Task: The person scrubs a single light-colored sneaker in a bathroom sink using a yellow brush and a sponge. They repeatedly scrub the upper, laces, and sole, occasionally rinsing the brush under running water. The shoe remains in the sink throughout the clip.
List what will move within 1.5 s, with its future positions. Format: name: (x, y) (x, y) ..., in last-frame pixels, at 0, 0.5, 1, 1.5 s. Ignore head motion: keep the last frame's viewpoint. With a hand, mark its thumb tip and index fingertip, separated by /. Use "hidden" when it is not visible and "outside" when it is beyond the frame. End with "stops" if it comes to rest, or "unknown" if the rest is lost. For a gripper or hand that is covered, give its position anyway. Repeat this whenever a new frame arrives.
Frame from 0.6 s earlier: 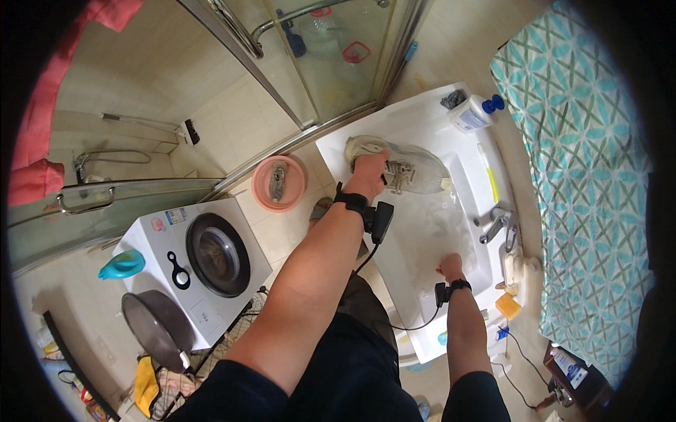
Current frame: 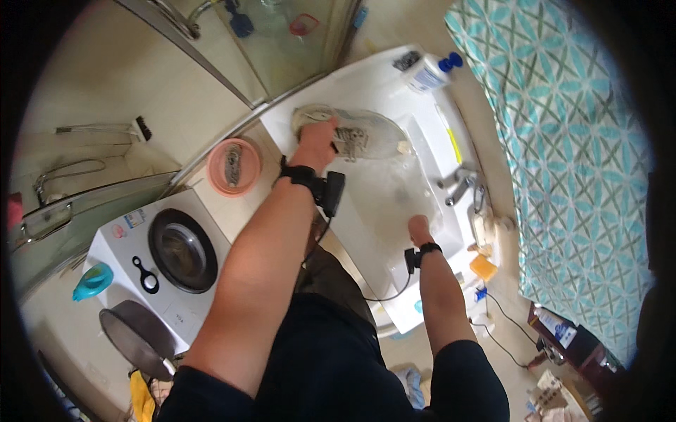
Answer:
left hand: (332, 116)/(336, 118) (332, 114)/(333, 113) (331, 111)/(333, 114) (337, 134)/(334, 122)

